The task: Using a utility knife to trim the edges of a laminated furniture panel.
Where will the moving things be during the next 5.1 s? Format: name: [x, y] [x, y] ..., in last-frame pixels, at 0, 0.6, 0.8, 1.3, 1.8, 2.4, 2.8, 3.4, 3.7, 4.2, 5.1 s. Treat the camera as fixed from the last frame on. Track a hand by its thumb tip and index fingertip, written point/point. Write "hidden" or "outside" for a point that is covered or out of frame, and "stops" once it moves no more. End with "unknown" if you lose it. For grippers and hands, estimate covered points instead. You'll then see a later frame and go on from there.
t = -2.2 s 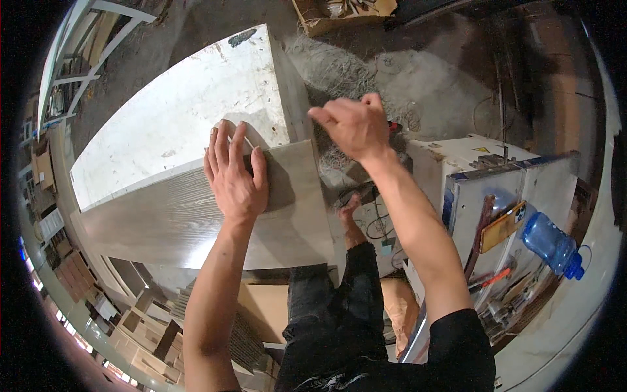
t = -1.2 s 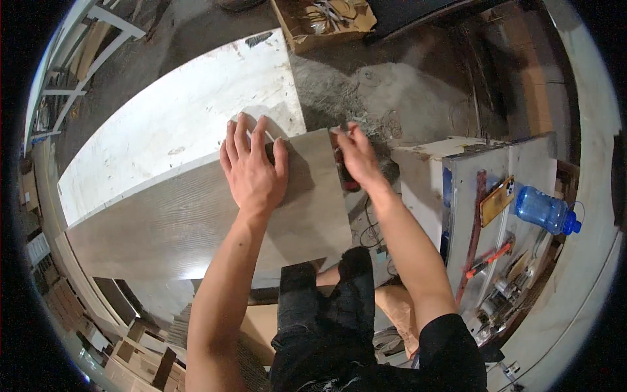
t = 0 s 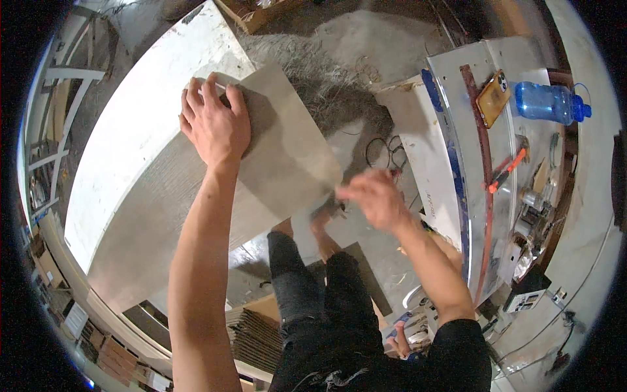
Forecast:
long wood-grain laminated panel: [186, 201] [180, 185] [178, 189] [188, 215] [179, 213] [162, 241] [152, 249] [133, 260] [124, 269] [123, 278] [124, 275]
red and black utility knife: hidden hidden hidden [269, 254] [282, 215] [229, 252] [198, 281] [172, 307] [142, 317] [150, 316] [142, 317]
left hand: [230, 88]/[211, 76] [244, 95]/[234, 75] [245, 93]/[237, 74] [196, 149]/[192, 119] [131, 228]/[121, 206] [134, 228]/[124, 208] [137, 226]/[125, 207] [111, 272]/[106, 260] [112, 268]/[107, 259] [113, 270]/[107, 261] [113, 265]/[107, 255]
right hand: [351, 191]/[334, 187] [324, 208]/[318, 196] [344, 185]/[342, 174] [257, 249]/[252, 240] [277, 223]/[277, 214] [225, 259]/[227, 252] [167, 292]/[164, 286] [157, 290]/[153, 286] [129, 308]/[126, 305] [139, 304]/[134, 299] [126, 306]/[122, 304]

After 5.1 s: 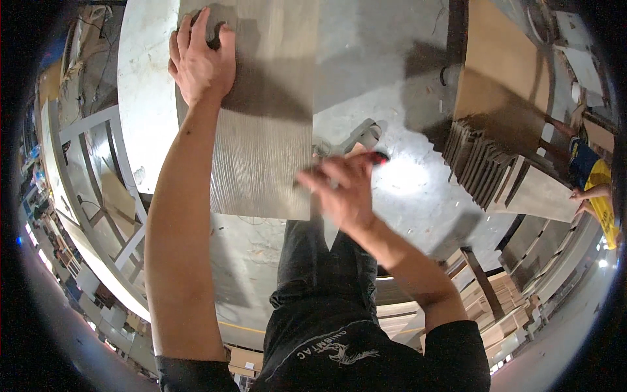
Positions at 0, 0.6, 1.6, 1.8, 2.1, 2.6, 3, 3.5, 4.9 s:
long wood-grain laminated panel: [265, 64] outside outside outside outside outside outside hidden outside
red and black utility knife: [364, 160] [419, 185] outside outside outside hidden hidden hidden hidden
left hand: [227, 28]/[205, 9] [217, 40]/[201, 22] outside outside outside outside unknown
right hand: [317, 181]/[301, 173] [417, 194]/[419, 178] outside outside unknown

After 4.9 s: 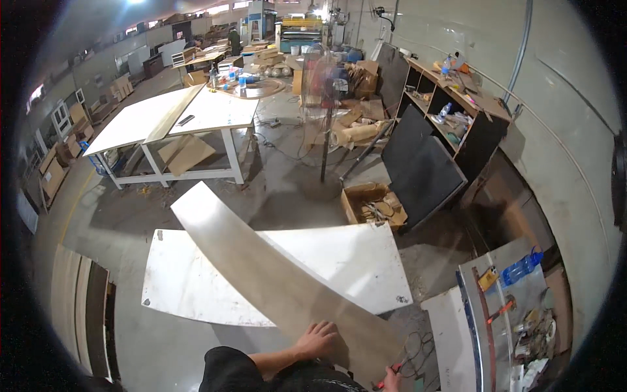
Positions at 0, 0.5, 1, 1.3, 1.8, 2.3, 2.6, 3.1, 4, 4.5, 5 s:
long wood-grain laminated panel: [279, 286] [302, 309] [313, 319] [316, 319] [311, 319] [309, 320] [309, 318] [295, 317] stops
red and black utility knife: [391, 373] outside outside outside [393, 363] outside [381, 379] [381, 382] outside outside [395, 363]
left hand: [331, 344]/[338, 330] [336, 377]/[334, 383] [354, 370]/[349, 376] [354, 370]/[350, 380] [348, 375]/[346, 380] [349, 377]/[346, 382] [349, 375]/[346, 383] [341, 382]/[341, 387] [326, 371]/[329, 378] [319, 368]/[320, 374] [324, 368]/[321, 375]
right hand: [390, 364]/[390, 364] [364, 390]/outside outside outside [391, 364]/[395, 363] outside/[373, 391] [381, 377]/[386, 375] [382, 380]/[384, 379] outside outside [393, 363]/[398, 360]

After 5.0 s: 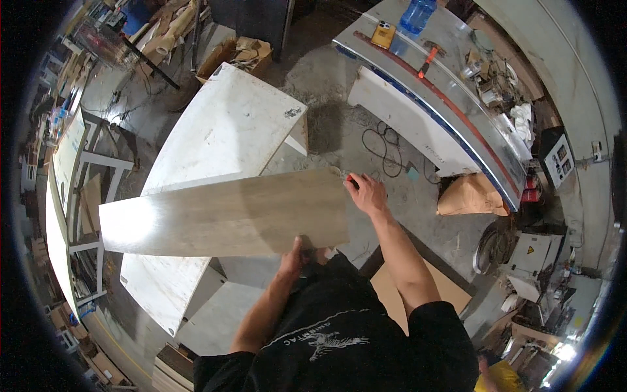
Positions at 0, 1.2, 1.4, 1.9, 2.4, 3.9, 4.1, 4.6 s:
long wood-grain laminated panel: [227, 217] [228, 216] [238, 194] [256, 195] [251, 242] [187, 277] [187, 286] [182, 295]
red and black utility knife: [351, 180] [392, 226] [397, 248] [334, 324] [274, 341] [200, 354] [183, 347] [185, 347]
left hand: [298, 237]/[305, 243] [296, 265]/[296, 267] [296, 264]/[295, 266] [257, 274]/[256, 271] [219, 307]/[222, 304] [171, 305]/[161, 290] stops
right hand: [347, 183]/[353, 175] [382, 226]/[387, 220] [388, 248]/[394, 245] [328, 320]/[333, 318] [267, 340]/[269, 338] [196, 354]/[200, 353] [181, 347]/[186, 346] [183, 346]/[187, 346]

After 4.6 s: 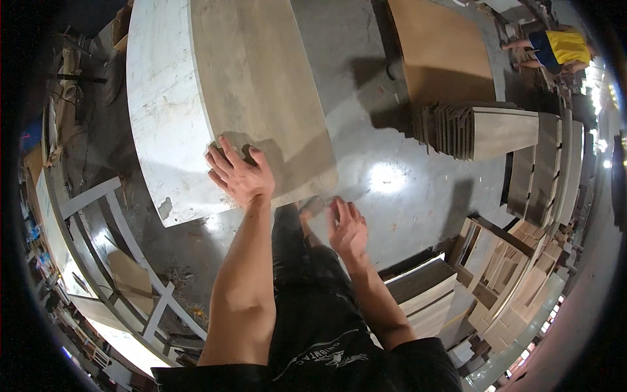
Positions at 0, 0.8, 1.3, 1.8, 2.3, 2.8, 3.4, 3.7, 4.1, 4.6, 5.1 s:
long wood-grain laminated panel: [255, 78] [256, 78] [254, 80] [253, 76] [250, 74] [252, 72] [254, 69] [254, 59] [252, 51] [249, 33] [248, 14]
red and black utility knife: [334, 208] [326, 210] [345, 204] [344, 176] [328, 108] [351, 187] [363, 175] [346, 139] [331, 107] [301, 3] outside
left hand: [251, 148]/[220, 137] [251, 147]/[220, 137] [251, 148]/[220, 138] [251, 149]/[221, 138] [251, 148]/[220, 136] [252, 149]/[221, 137] [252, 149]/[221, 137] [253, 151]/[221, 140] [257, 155]/[225, 142] [257, 157]/[225, 145] [254, 161]/[224, 154]
right hand: [331, 211]/[335, 202] [321, 214]/[327, 204] [340, 204]/[345, 195] [347, 182]/[351, 167] [325, 114]/[333, 109] [340, 184]/[337, 184] [359, 179]/[359, 166] [340, 140]/[345, 130] [329, 108]/[333, 97] [296, 2]/[304, 3] outside

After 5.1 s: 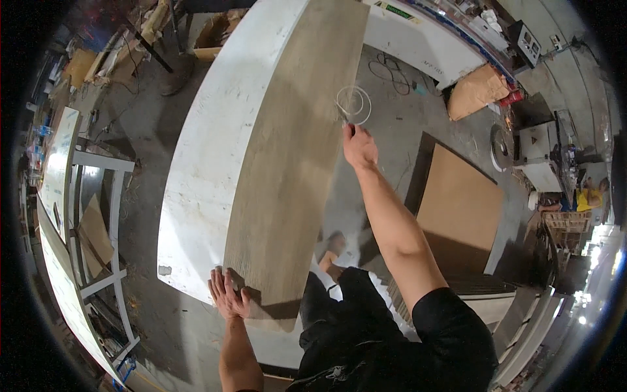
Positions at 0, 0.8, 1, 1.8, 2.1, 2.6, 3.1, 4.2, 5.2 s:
long wood-grain laminated panel: [299, 157] [303, 109] [311, 101] [310, 92] [312, 87] [314, 91] [316, 86] [305, 82] [335, 40]
red and black utility knife: [350, 127] [349, 137] [349, 143] [360, 76] [364, 72] [365, 73] [371, 31] [406, 94] [381, 30]
left hand: [244, 287]/[226, 269] [263, 205]/[246, 185] [285, 129]/[267, 112] [283, 132]/[266, 111] [284, 133]/[266, 112] [284, 133]/[266, 116] [284, 132]/[263, 121] [288, 94]/[268, 86] [319, 20]/[309, 8]
right hand: [347, 125]/[353, 129] [347, 135]/[352, 139] [345, 142]/[350, 143] [358, 72]/[363, 79] [360, 68]/[363, 75] [362, 69]/[364, 74] [368, 27]/[373, 36] [403, 79]/[402, 85] [367, 24]/[374, 28]

